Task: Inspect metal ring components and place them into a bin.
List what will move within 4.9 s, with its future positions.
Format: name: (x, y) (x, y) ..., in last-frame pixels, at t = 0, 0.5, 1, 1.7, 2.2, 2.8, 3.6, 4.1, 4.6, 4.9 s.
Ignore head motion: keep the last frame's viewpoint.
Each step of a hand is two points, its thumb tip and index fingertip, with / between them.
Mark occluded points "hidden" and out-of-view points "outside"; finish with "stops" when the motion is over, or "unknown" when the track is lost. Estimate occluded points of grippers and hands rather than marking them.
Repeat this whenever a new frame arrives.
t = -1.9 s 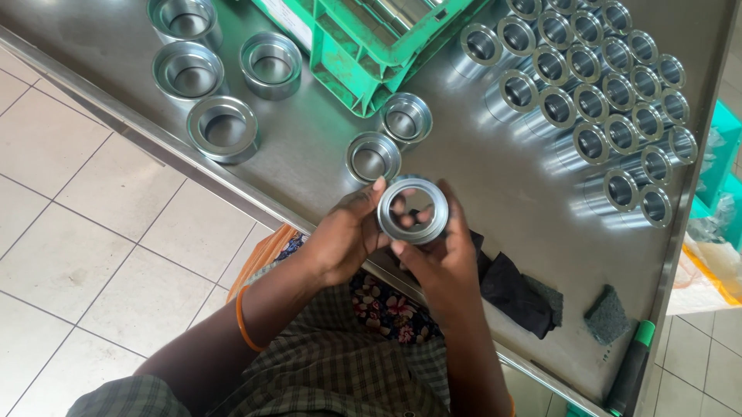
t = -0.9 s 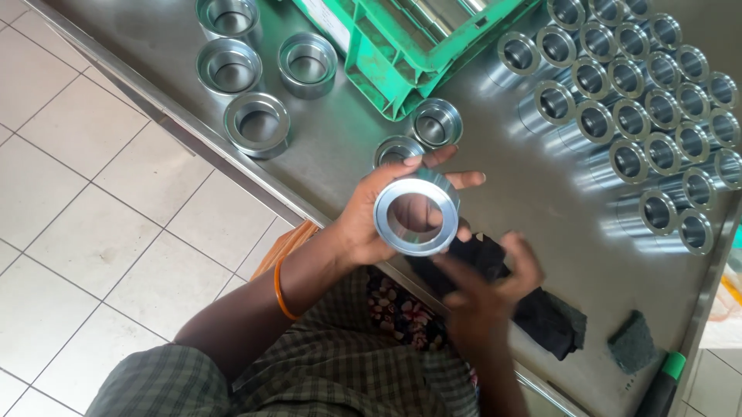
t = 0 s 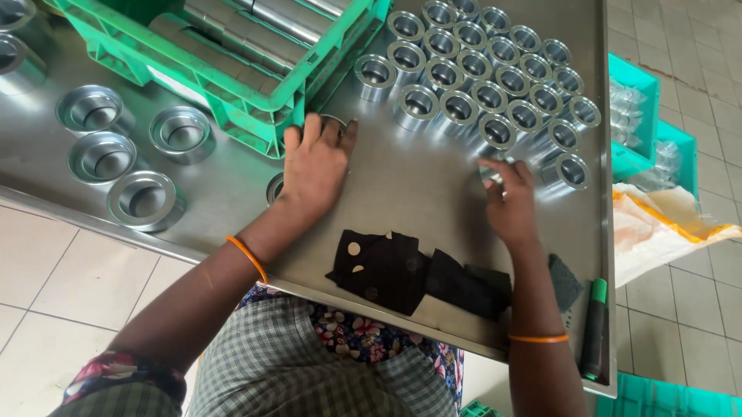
shiny steel ring: (493, 176) (422, 179) (427, 170) (384, 206) (373, 277) (376, 267) (379, 254) (401, 251) stops
dark green scouring pad: (563, 283) (563, 283) (563, 283) (553, 275) (545, 269) hidden hidden (404, 229) (393, 225) (398, 216)
left hand: (335, 154)/(349, 119) (418, 210)/(420, 187) (422, 223)/(428, 183) (399, 246)/(401, 231) (402, 303)/(401, 274) (403, 287)/(401, 269) (401, 283)/(401, 249) (404, 281)/(399, 253) (397, 278)/(399, 249) (399, 273)/(401, 257)
right hand: (488, 185)/(486, 160) (435, 172)/(427, 142) (425, 180)/(415, 161) (516, 199)/(505, 180) (561, 220)/(555, 238) (340, 241)/(330, 209) (347, 238)/(335, 217) (397, 187)/(365, 204) (383, 192)/(357, 199) (397, 179)/(365, 191)

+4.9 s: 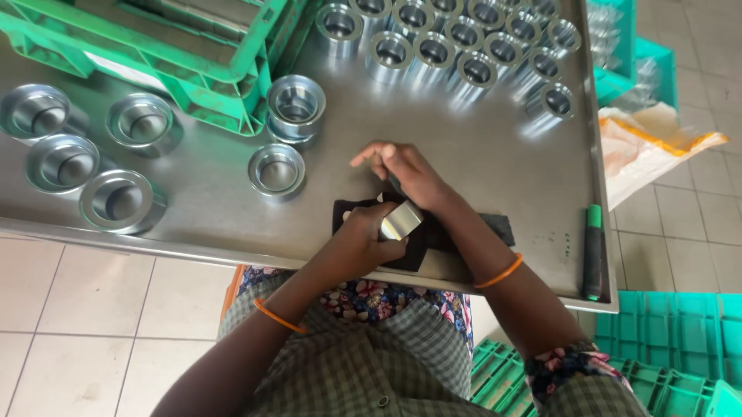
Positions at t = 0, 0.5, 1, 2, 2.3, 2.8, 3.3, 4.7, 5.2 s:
shiny steel ring: (400, 220) (393, 220) (399, 222) (409, 225) (404, 226) (397, 228) (341, 188) (353, 192) (346, 184)
dark green scouring pad: (394, 186) hidden hidden hidden hidden hidden hidden (416, 182) (416, 182)
left hand: (404, 245)/(403, 227) (393, 248)/(397, 223) (401, 254)/(400, 224) (409, 249)/(404, 226) (405, 249)/(400, 239) (403, 251)/(402, 223) (348, 222)/(360, 206) (363, 228)/(360, 193) (346, 214)/(352, 196)
right hand: (388, 147)/(356, 165) (375, 151)/(369, 163) (327, 220)/(322, 191) (377, 167)/(350, 155) (332, 233)/(306, 164) (336, 183)/(314, 151) (368, 154)/(344, 153) (364, 171)/(336, 147) (358, 191)/(337, 173)

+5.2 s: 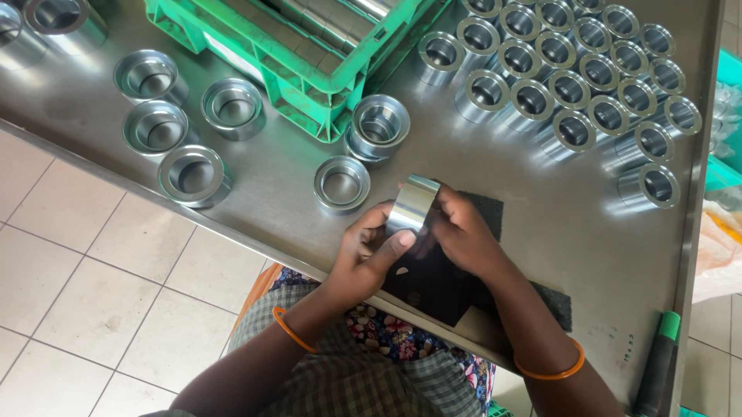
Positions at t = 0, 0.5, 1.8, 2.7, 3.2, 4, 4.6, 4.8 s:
shiny steel ring: (380, 122) (380, 122) (380, 122) (380, 122) (380, 122) (415, 165) outside (243, 0)
shiny steel ring: (372, 144) (372, 144) (372, 144) (372, 144) (372, 144) (428, 183) outside hidden
shiny steel ring: (342, 185) (342, 185) (342, 185) (342, 185) (342, 185) (363, 234) hidden hidden
shiny steel ring: (413, 206) (391, 192) (366, 207) (363, 227) (346, 228) (361, 205) outside hidden
left hand: (409, 238)/(417, 220) (347, 169)/(379, 181) (316, 164)/(393, 165) (339, 181)/(396, 174) (368, 254)/(368, 171) (375, 226)/(364, 186) (242, 35)/outside (247, 29)/outside
right hand: (420, 215)/(404, 192) (418, 209)/(408, 162) (394, 253)/(392, 207) (366, 317)/(359, 261) (410, 214)/(415, 181) (416, 196)/(421, 189) (265, 2)/outside (254, 27)/outside

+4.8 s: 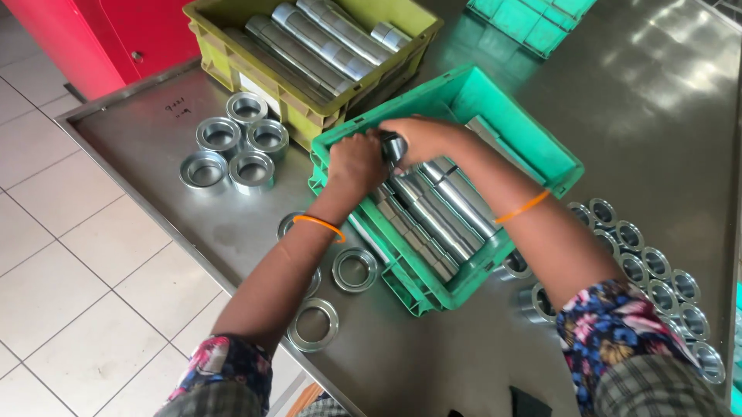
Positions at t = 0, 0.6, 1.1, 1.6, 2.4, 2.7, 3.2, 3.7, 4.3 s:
shiny steel ring: (543, 301) (543, 301) (544, 284) (523, 328) (507, 360) (506, 361) (498, 406) (494, 408) outside
dark green scouring pad: (530, 403) (530, 403) (530, 403) (530, 403) (531, 398) (531, 396) (541, 388) (532, 400) hidden
left hand: (387, 165)/(370, 137) (378, 122)/(378, 111) (520, 299)/(528, 285) (518, 315)/(516, 313) (514, 410)/(521, 382) (513, 405)/(513, 372) outside/(510, 409) outside/(504, 412) outside/(509, 402)
right hand: (398, 169)/(378, 130) (530, 214)/(534, 176) (540, 311)/(555, 287) (538, 335)/(538, 308) (513, 362)/(499, 343) (536, 367)/(513, 341) (557, 329)/(519, 329) (514, 365)/(474, 349) (496, 360)/(470, 336)

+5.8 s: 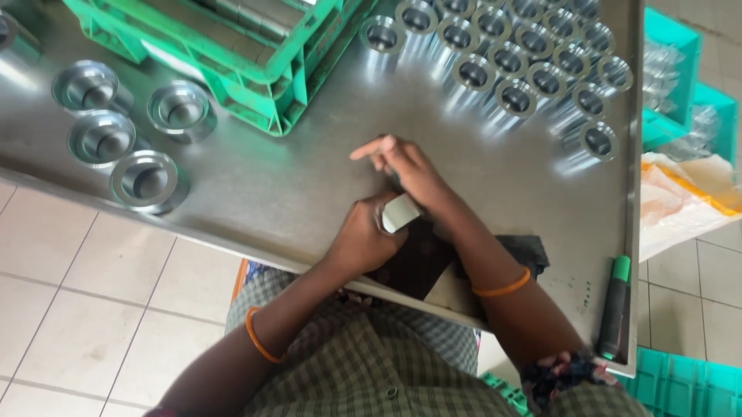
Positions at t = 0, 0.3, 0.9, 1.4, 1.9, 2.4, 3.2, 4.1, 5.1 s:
shiny steel ring: (399, 213) (397, 216) (361, 155) (382, 176) (386, 181) (384, 185) (388, 204) (395, 208) (386, 214)
dark green scouring pad: (395, 181) (406, 178) (434, 170) (434, 170) (434, 170) (434, 170) (417, 178) hidden hidden
black cloth with pale dots: (415, 262) (415, 262) (378, 257) (369, 216) stops
left hand: (404, 231)/(407, 206) (408, 229)/(408, 208) (368, 202)/(371, 164) (378, 219)/(384, 182) (385, 222)/(387, 190) (386, 225)/(386, 189) (393, 230)/(393, 216) (398, 232)/(394, 198) (393, 226)/(393, 201)
right hand: (386, 136)/(357, 147) (366, 156)/(351, 150) (363, 263)/(368, 265) (390, 178)/(375, 154) (388, 182)/(375, 151) (400, 172)/(383, 146) (415, 140)/(425, 147) (364, 143)/(346, 157) (317, 178)/(312, 167)

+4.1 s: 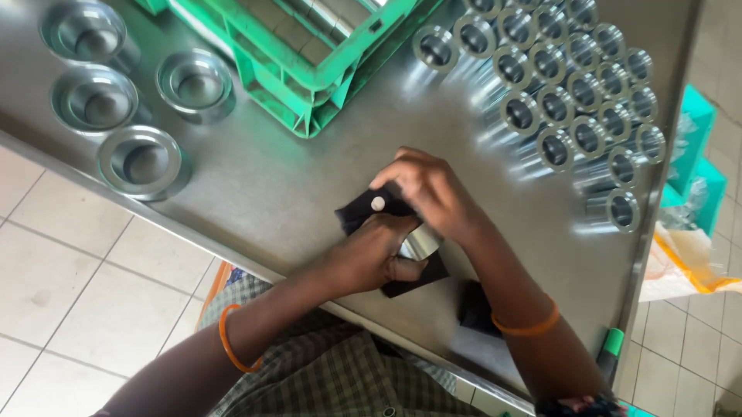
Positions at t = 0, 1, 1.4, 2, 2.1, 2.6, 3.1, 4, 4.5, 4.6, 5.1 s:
shiny steel ring: (420, 241) (404, 240) (407, 238) (413, 235) (405, 238) (408, 220) (413, 196) (424, 197) (416, 197) (419, 201) (382, 181)
dark green scouring pad: hidden hidden hidden (422, 208) (424, 210) (434, 220) (443, 228) hidden hidden hidden (473, 221)
left hand: (419, 267)/(420, 229) (410, 255)/(413, 227) (395, 221)/(391, 204) (413, 266)/(421, 228) (408, 265)/(416, 234) (399, 259)/(407, 231) (411, 235)/(420, 204) (414, 240)/(422, 205) (412, 239)/(418, 204) (414, 241)/(419, 206) (345, 164)/(380, 165)
right hand: (410, 178)/(380, 182) (355, 212)/(342, 190) (340, 242)/(334, 207) (404, 164)/(379, 166) (384, 177)/(362, 169) (353, 236)/(336, 205) (435, 170)/(444, 129) (434, 189)/(424, 159) (421, 195)/(414, 162) (424, 191)/(420, 154) (397, 204)/(398, 158)

